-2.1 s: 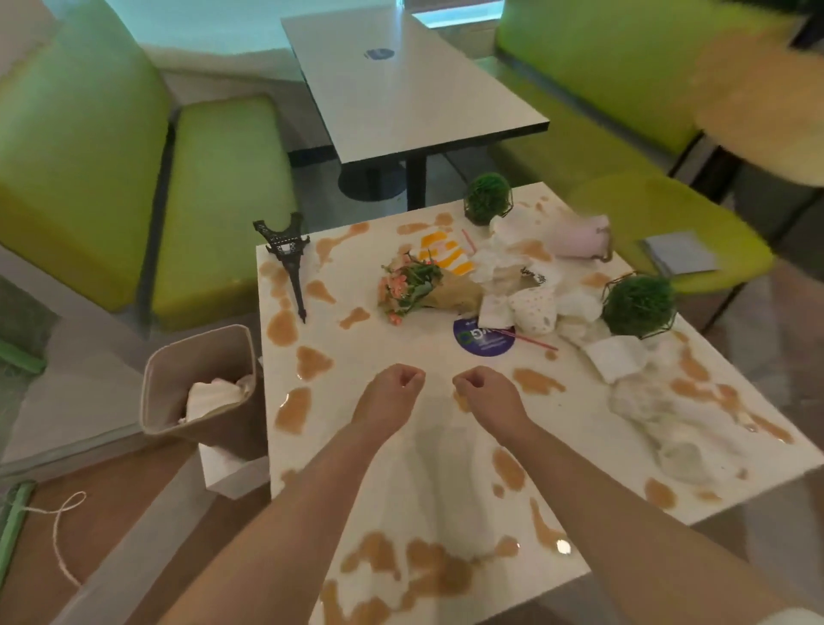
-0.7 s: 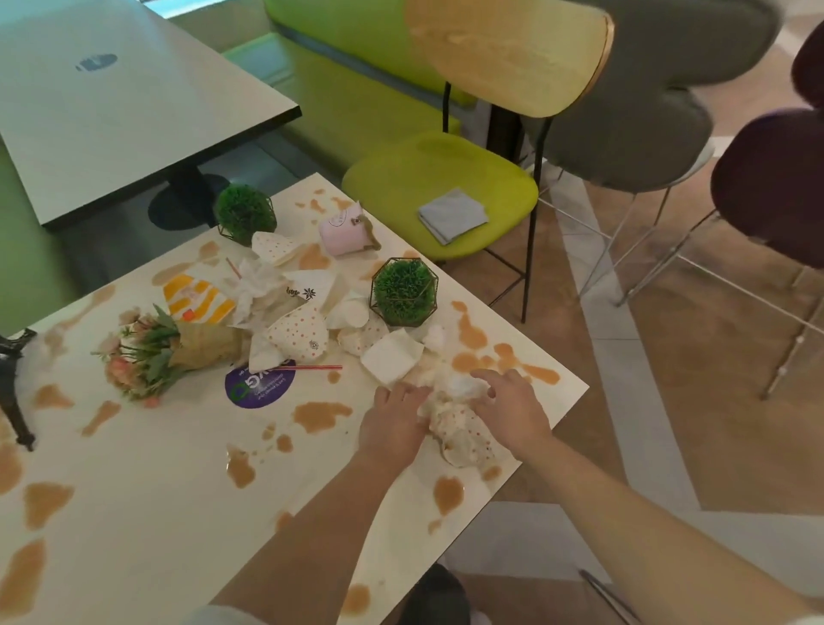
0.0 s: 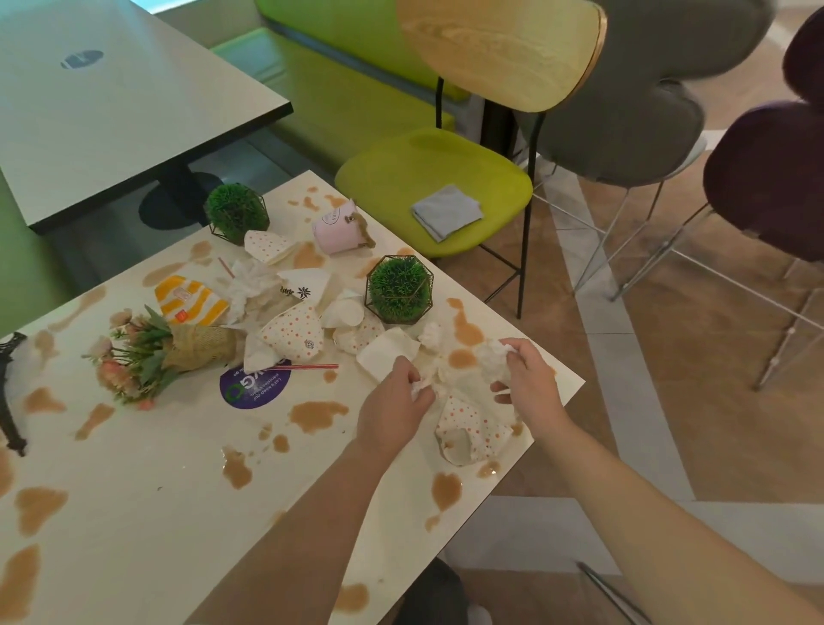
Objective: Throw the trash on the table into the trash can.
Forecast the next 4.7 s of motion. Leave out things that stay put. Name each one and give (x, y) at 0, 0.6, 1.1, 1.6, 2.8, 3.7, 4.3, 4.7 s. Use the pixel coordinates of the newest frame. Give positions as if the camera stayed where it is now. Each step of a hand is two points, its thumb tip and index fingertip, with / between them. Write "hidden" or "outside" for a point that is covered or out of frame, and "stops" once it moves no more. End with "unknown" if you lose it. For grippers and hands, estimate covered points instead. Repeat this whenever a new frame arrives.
crumpled white tissue: (424, 381) (414, 420) (310, 472) hidden outside hidden hidden hidden
crumpled white tissue: (494, 361) (484, 444) (356, 481) (34, 598) outside hidden hidden hidden
crushed polka-dot paper cup: (469, 429) (462, 431) (340, 452) (91, 549) outside stops
left hand: (427, 386)/(415, 379) (411, 423)/(409, 418) (299, 487)/(308, 476) (33, 592)/(46, 586) outside outside/(13, 491) (231, 391)/(240, 392) (293, 359)/(291, 354)
right hand: (514, 351)/(496, 345) (464, 435)/(471, 430) (348, 460)/(347, 461) (26, 591)/(97, 539) outside (70, 477)/(74, 479) (311, 368)/(311, 371) (386, 352)/(407, 326)

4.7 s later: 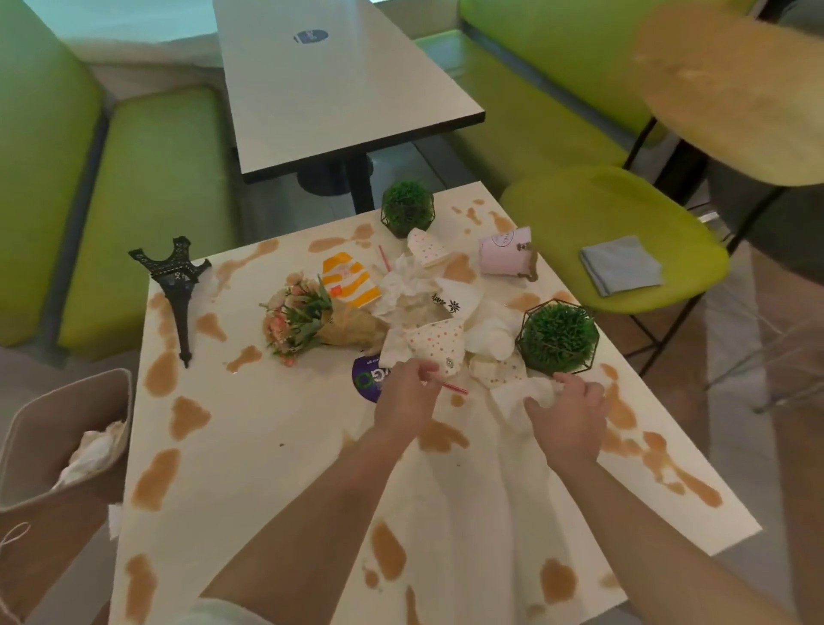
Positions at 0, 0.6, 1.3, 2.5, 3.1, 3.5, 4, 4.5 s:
flattened polka-dot paper cup: (438, 343) (444, 345) (347, 357) (51, 457) (57, 440) stops
flattened white paper cup: (520, 399) (497, 406) (406, 389) (119, 426) (110, 415) stops
left hand: (438, 372)/(435, 366) (442, 339)/(415, 337) (328, 352)/(322, 351) outside (39, 455)/(47, 453) (221, 420)/(230, 418) (347, 394)/(352, 393) (391, 370)/(387, 364)
right hand: (530, 399)/(558, 379) (516, 395)/(525, 396) (412, 378)/(418, 365) (64, 427)/(89, 402) (122, 443)/(121, 437) (279, 405)/(284, 413) (439, 386)/(440, 388) (419, 355)/(429, 353)

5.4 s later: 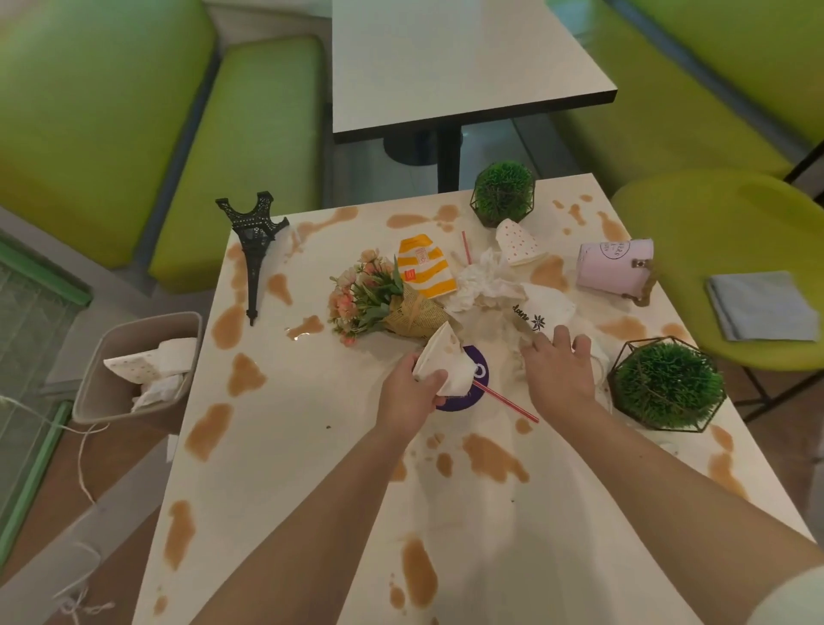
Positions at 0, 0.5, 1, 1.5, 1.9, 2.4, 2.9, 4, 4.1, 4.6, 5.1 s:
stained crushed paper cup: (444, 360) (366, 358) (178, 357) (179, 371) stops
small white tissue wad: (530, 345) (411, 352) (220, 363) (145, 363) (132, 370) hidden hidden hidden hidden hidden hidden
red plastic straw: (502, 399) (502, 399) (502, 399) (502, 399) (502, 399) (502, 399) (502, 399) (502, 399) (507, 401) (422, 333) (194, 363)
crushed white paper cup: (596, 365) (596, 365) (596, 365) (596, 365) (596, 365) (596, 365) (596, 365) (596, 365) (559, 347) (486, 325) (264, 354)
left hand: (441, 370)/(433, 360) (335, 357)/(338, 357) (143, 374)/(143, 372) (98, 369)/(105, 372) (75, 376)/(84, 378) (187, 365)/(197, 367) (378, 390)/(382, 389) (500, 390)/(494, 384) (498, 389)/(492, 382) (418, 346)/(417, 343) (185, 362)/(182, 355)
right hand: (550, 372)/(528, 343) (410, 362)/(419, 361) (216, 364)/(232, 353) (146, 359)/(158, 358) (126, 370)/(138, 355) (265, 377)/(262, 376) (465, 399)/(464, 408) (559, 370)/(554, 332) (553, 363)/(554, 323) (490, 326)/(506, 307) (229, 362)/(243, 337)

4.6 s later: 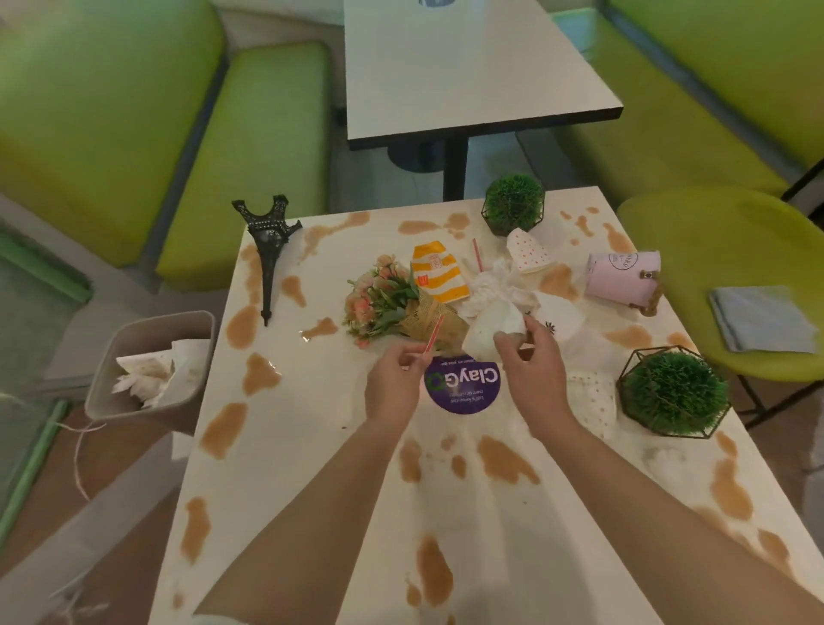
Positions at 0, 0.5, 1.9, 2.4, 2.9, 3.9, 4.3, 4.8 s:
red plastic straw: (431, 336) (205, 364) (138, 396) stops
crushed white paper cup: (493, 330) (274, 356) (175, 370) stops
yellow striped paper wrapper: (439, 272) (439, 272) (439, 272) (439, 272) (439, 272) (429, 228) (396, 221) (361, 226)
left hand: (428, 349)/(427, 347) (197, 363)/(193, 356) (185, 337)/(194, 340) (328, 310)/(334, 314) (406, 301)/(412, 289) (400, 242)/(385, 228) (379, 225)/(367, 223) (344, 228)/(330, 226)
right hand: (500, 331)/(514, 312) (244, 363)/(258, 338) (226, 353)/(223, 347) (383, 304)/(381, 300) (448, 280)/(455, 265) (451, 216)/(454, 210) (436, 207)/(424, 217) (441, 259)/(444, 262)

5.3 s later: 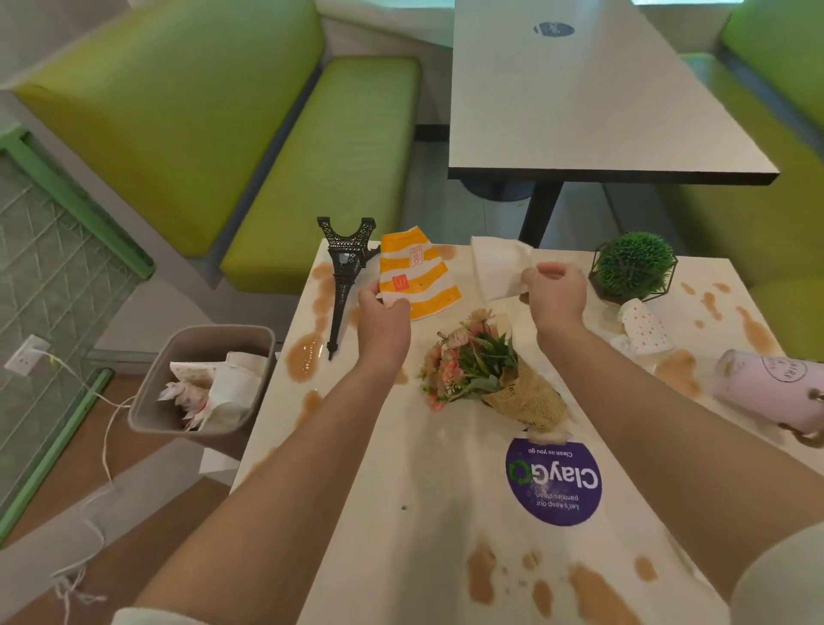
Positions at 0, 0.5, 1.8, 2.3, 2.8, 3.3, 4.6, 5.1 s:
yellow striped paper wrapper: (416, 272) (267, 326) (202, 362) (224, 375) stops
flat white paper piece: (501, 267) (240, 358) (83, 424) hidden hidden hidden hidden hidden
flattened polka-dot paper cup: (703, 547) (703, 547) (703, 547) (703, 547) (703, 547) (703, 547) (716, 541) (646, 553)
small crumpled white tissue: outside outside outside outside outside hidden outside (711, 613)
left hand: (401, 301)/(387, 282) (250, 359)/(231, 342) (120, 397)/(113, 383) (210, 395)/(220, 381) (448, 512)/(451, 488) outside (736, 574)/(716, 504) (678, 566)/(652, 529)
right hand: (529, 271)/(541, 265) (359, 329)/(367, 322) (200, 375)/(219, 364) (278, 401)/(276, 394) (507, 538)/(495, 514) outside outside outside/(732, 623)

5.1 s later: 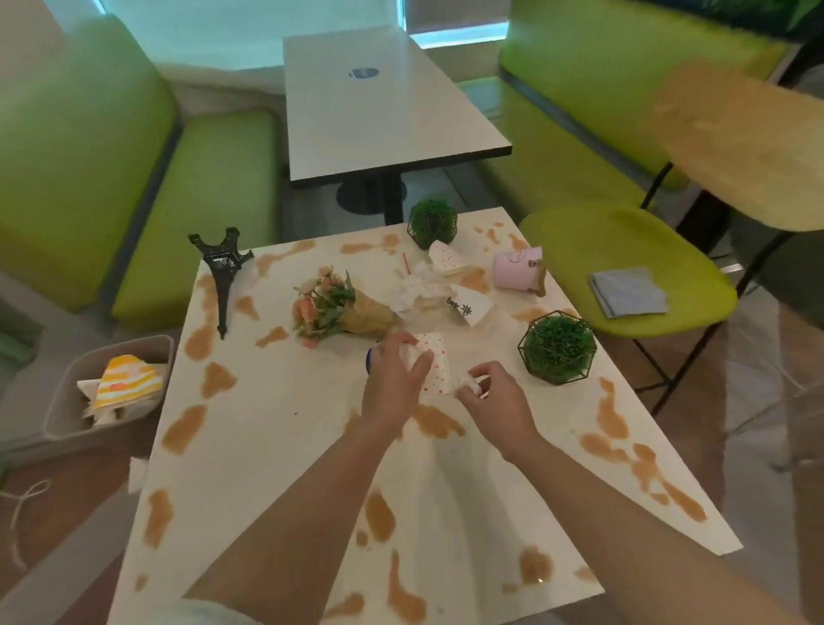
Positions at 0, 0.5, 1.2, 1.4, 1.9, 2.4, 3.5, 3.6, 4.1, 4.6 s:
flattened polka-dot paper cup: (429, 362) (250, 364) (82, 395) (111, 408) (88, 411) stops
small crumpled white tissue: (472, 384) (297, 363) (132, 377) (138, 366) (156, 364) (156, 364) hidden hidden hidden hidden
crumpled white napkin: (418, 290) (418, 290) (418, 290) (418, 290) (418, 290) (418, 290) (418, 290) (427, 290) (406, 282) (376, 278)
left hand: (427, 349)/(417, 340) (234, 358)/(207, 342) (43, 394)/(7, 390) (61, 389)/(31, 386) (80, 358)/(89, 360) (219, 309)/(226, 314) (405, 295)/(410, 273) (403, 280)/(411, 265) (404, 249)/(399, 265) (387, 271)/(380, 259)
right hand: (462, 386)/(467, 374) (284, 364)/(294, 352) (110, 372)/(115, 365) (115, 365)/(119, 355) (137, 350)/(143, 342) (260, 296)/(262, 305) (458, 282)/(452, 282) (453, 279)/(449, 272) (407, 271)/(413, 267) (426, 295)/(418, 268)

